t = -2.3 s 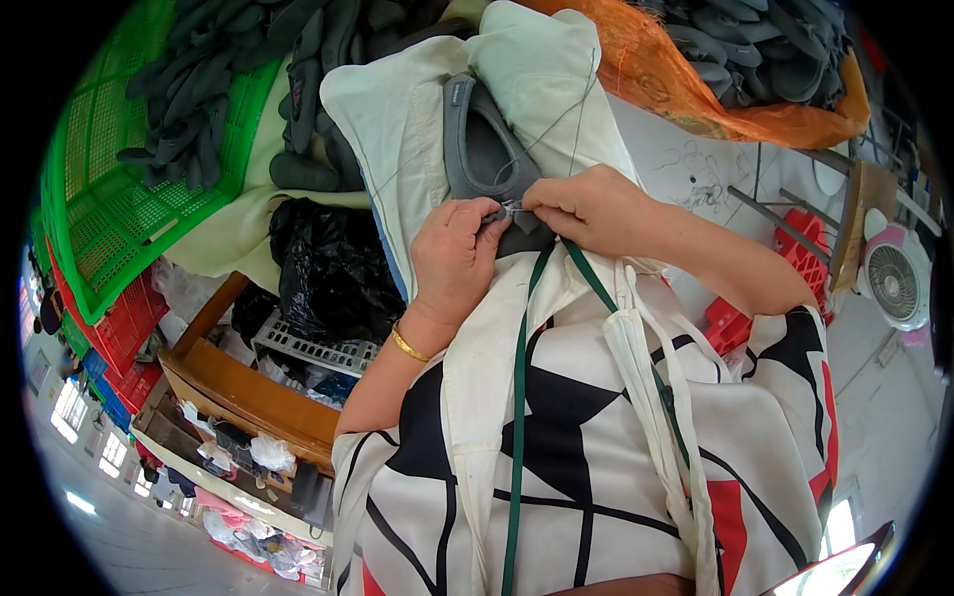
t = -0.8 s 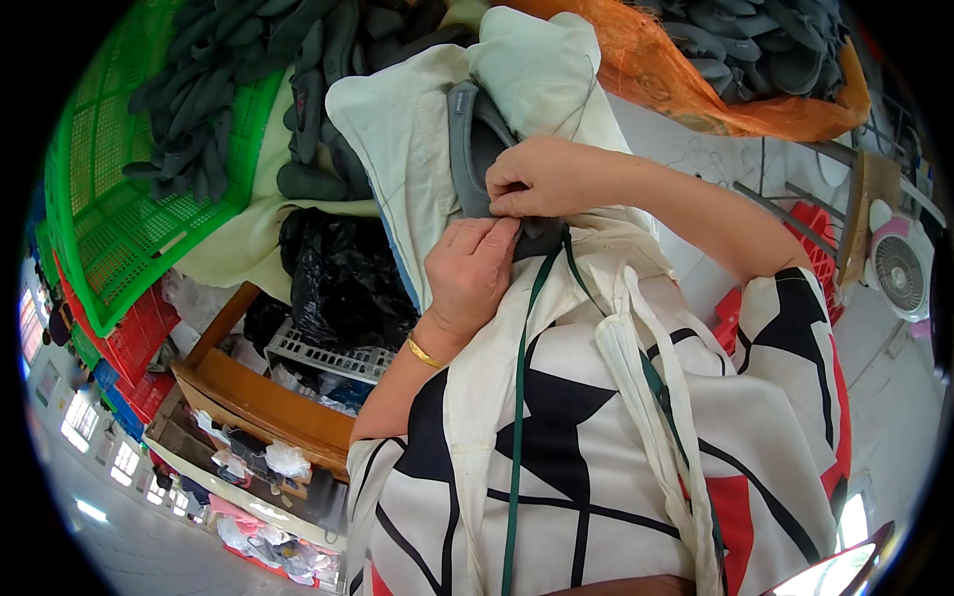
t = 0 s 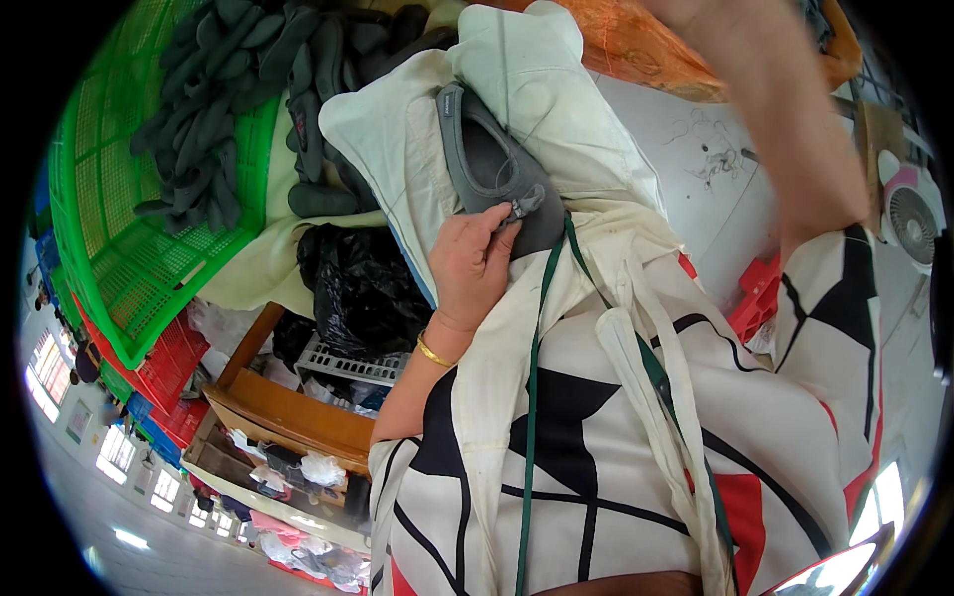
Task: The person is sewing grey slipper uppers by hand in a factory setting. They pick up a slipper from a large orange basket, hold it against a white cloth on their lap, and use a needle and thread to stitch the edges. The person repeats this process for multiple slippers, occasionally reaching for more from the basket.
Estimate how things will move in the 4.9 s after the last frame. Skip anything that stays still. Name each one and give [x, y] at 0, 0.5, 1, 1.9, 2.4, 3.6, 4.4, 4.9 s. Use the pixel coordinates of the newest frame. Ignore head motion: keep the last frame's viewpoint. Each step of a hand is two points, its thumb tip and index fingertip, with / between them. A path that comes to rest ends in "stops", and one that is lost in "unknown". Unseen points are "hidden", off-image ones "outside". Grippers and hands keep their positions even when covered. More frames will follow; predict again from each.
grey slipper with bow: [496, 170] [497, 170] [489, 168] [491, 169] [365, 205] [396, 193] stops
sewing needle with thread: hidden hidden [495, 171] [479, 135] [630, 1] [375, 169] [414, 172] [472, 92]
left hand: [513, 229]/[507, 210] [512, 227]/[506, 208] [514, 226]/[507, 217] [520, 238]/[490, 234] [299, 222]/[303, 195] [380, 191]/[364, 185] [366, 181]/[374, 188] [347, 170]/[365, 201]

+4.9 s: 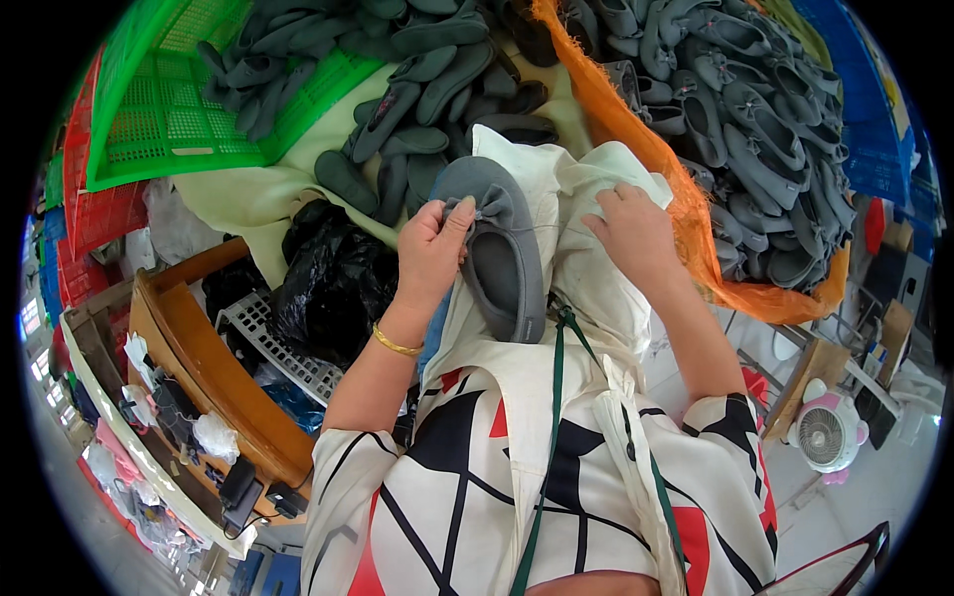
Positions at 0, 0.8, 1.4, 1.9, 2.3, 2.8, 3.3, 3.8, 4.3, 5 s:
grey slipper with bow: [496, 247] [498, 248] [503, 247] [509, 254] [517, 259] [509, 256] [510, 257] [505, 264] stops
sewing needle with thread: [590, 218] [568, 164] [624, 214] [626, 260] [642, 276] [590, 235] [737, 336] [506, 234] [503, 226] [494, 216]
left hand: [470, 202]/[458, 235] [476, 198]/[466, 232] [475, 198]/[449, 224] [485, 202]/[467, 201] [539, 212]/[476, 208] [492, 208]/[471, 210] [492, 209]/[475, 209] [480, 209]/[473, 209] [479, 207]/[472, 209] [483, 205]/[483, 211]
right hand: [587, 221]/[599, 208] [573, 159]/[567, 201] [623, 210]/[628, 260] [628, 274]/[627, 270] [640, 298]/[639, 285] [598, 241]/[593, 235] [742, 331]/[737, 333] [517, 246]/[516, 242] [519, 242]/[515, 236] [517, 241]/[516, 229]

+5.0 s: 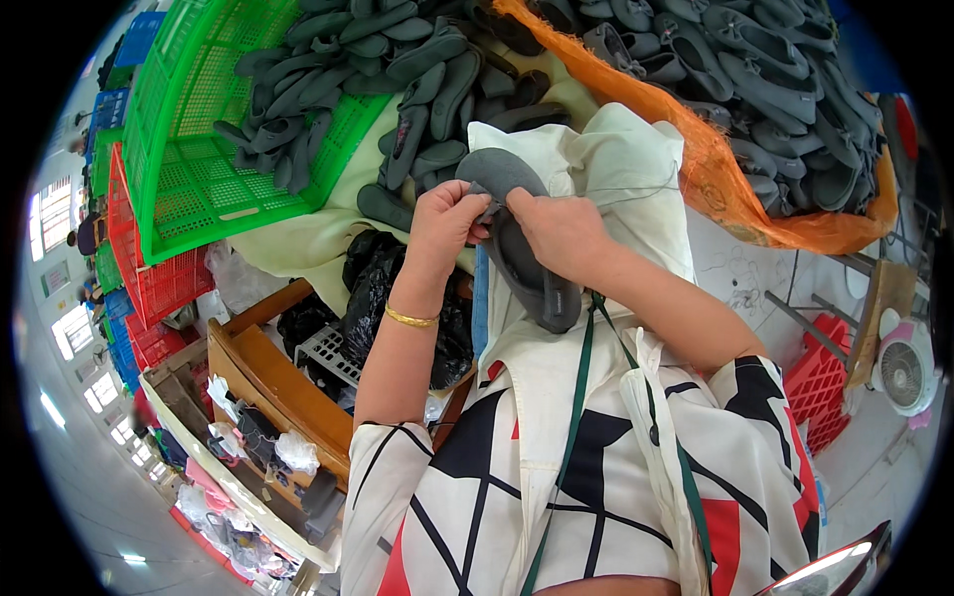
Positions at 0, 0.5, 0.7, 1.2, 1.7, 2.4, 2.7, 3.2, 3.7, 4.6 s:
grey slipper with bow: [519, 241] [524, 240] [523, 242] [526, 244] [531, 247] [531, 236] [530, 241] [529, 249] [532, 254] [566, 296]
sewing needle with thread: [501, 203] [501, 200] [502, 200] [499, 177] [493, 128] [736, 117] [555, 168] [522, 112] [579, 212] [748, 219]
left hand: [485, 194]/[488, 200] [487, 193]/[492, 197] [485, 193]/[492, 197] [491, 194]/[494, 196] [494, 192]/[493, 197] [495, 192]/[487, 185] [494, 213]/[495, 193] [495, 213]/[485, 183] [514, 210]/[526, 185] [586, 264]/[575, 273]
right hand: [528, 220]/[525, 209] [530, 218]/[527, 207] [528, 217]/[527, 207] [506, 189]/[513, 184] [498, 132]/[500, 146] [750, 142]/[748, 121] [565, 190]/[565, 184] [524, 113]/[517, 148] [575, 221]/[569, 257] [739, 233]/[744, 222]

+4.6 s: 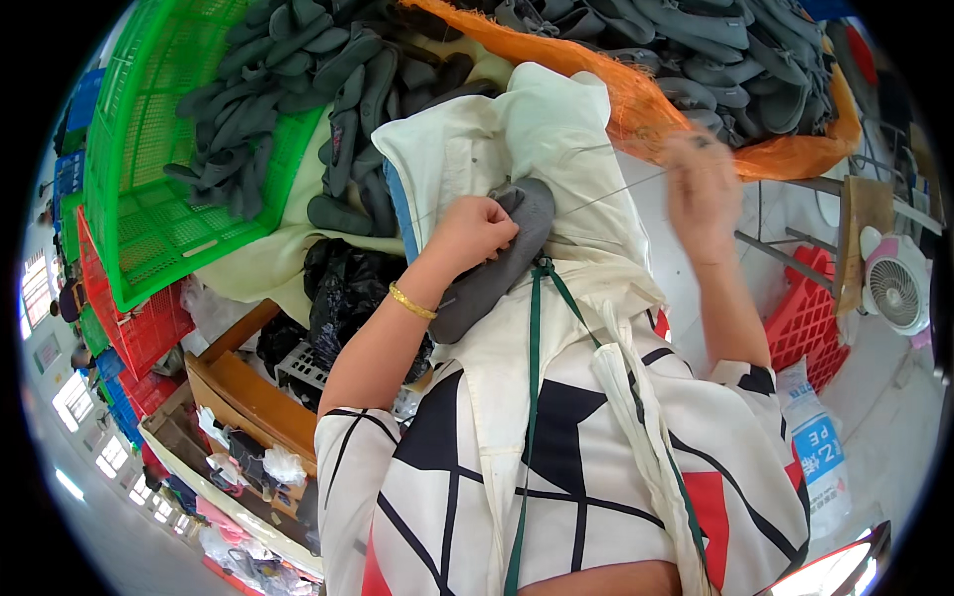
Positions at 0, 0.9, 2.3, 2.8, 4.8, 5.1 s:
grey slipper with bow: [501, 262] [500, 261] [501, 256] [509, 252] [518, 242] [522, 241]
sewing needle with thread: [671, 142] [511, 205] [805, 206] [857, 233] [596, 140] [826, 140]
left hand: [515, 226]/[507, 237] [503, 228]/[497, 232] [499, 220]/[481, 229] [505, 212]/[484, 186] [511, 226]/[509, 224] [513, 221]/[512, 219]
right hand: [664, 158]/[665, 144] [525, 212]/[528, 210] [818, 197]/[814, 200] [841, 222]/[843, 215] [600, 138]/[599, 142] [842, 143]/[838, 144]

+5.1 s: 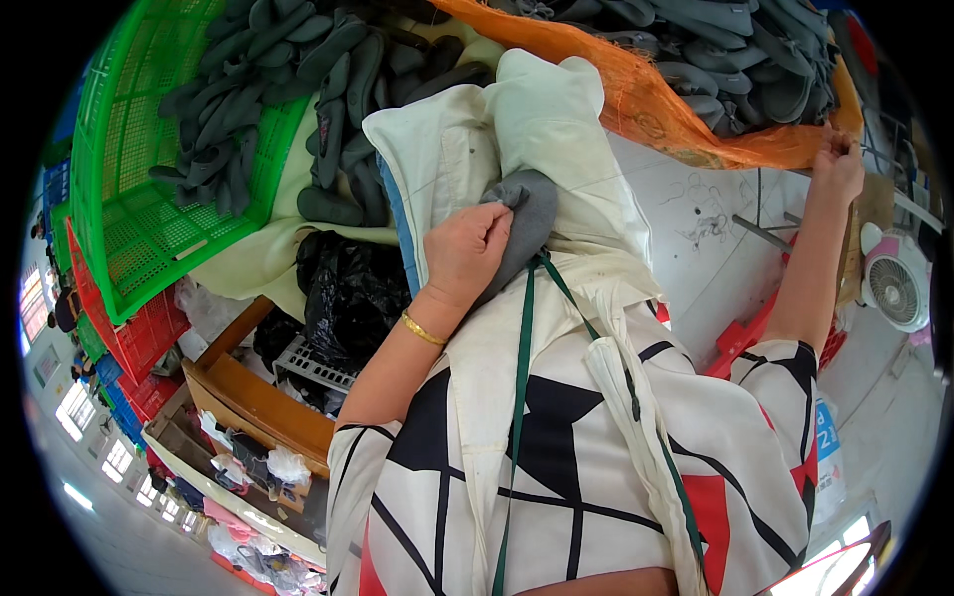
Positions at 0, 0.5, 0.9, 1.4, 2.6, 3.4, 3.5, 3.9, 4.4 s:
grey slipper with bow: [517, 238] [509, 238] [523, 234] [499, 247] [496, 255] [496, 253] [502, 260] [506, 242] [470, 231]
sewing needle with thread: [829, 131] [842, 113] hidden [577, 161] [529, 203] [534, 204] [550, 214] [617, 166] [525, 216]
left hand: [508, 218]/[506, 216] [509, 212]/[501, 214] [517, 210]/[511, 215] [502, 197]/[496, 200] [506, 195]/[508, 198] [502, 196]/[503, 202] [515, 221]/[512, 227] [520, 236]/[525, 237] [498, 242]/[499, 227]
right hand: [845, 135]/[841, 136] [867, 126]/[866, 125] unknown

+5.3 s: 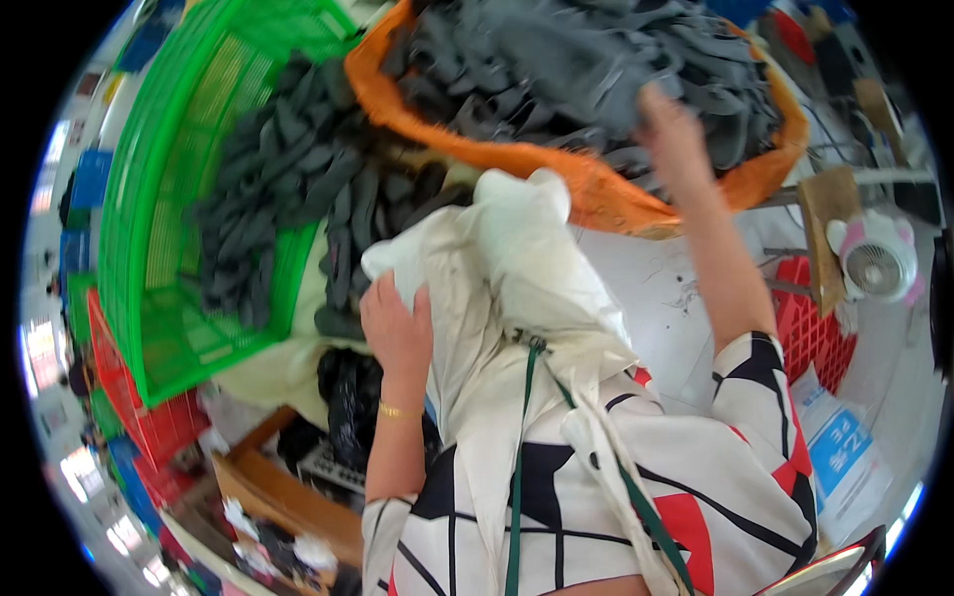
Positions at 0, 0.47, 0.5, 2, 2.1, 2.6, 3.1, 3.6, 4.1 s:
sewing needle with thread: [645, 97] [546, 207] [541, 214] [517, 208] [517, 209] [516, 206] [511, 212] [490, 225] [485, 223]
black plastic bag: [355, 402] [355, 402] [355, 402] [374, 432] [373, 431] [372, 445] [377, 438] [369, 448] [376, 443]
left hand: [420, 294]/[396, 277] [393, 301]/[383, 312] [387, 302]/[379, 313] [419, 386]/[424, 389] [424, 383]/[429, 385] [421, 394]/[426, 398] [363, 417]/[381, 416] [311, 425]/[312, 414] [421, 390]/[425, 390]
right hand: [634, 99]/[622, 107] [556, 203]/[551, 209] [553, 207]/[548, 214] [507, 205]/[512, 208] [508, 206]/[513, 208] [506, 208]/[510, 206] [499, 213]/[504, 211] [478, 228]/[485, 225] [476, 222]/[481, 220]

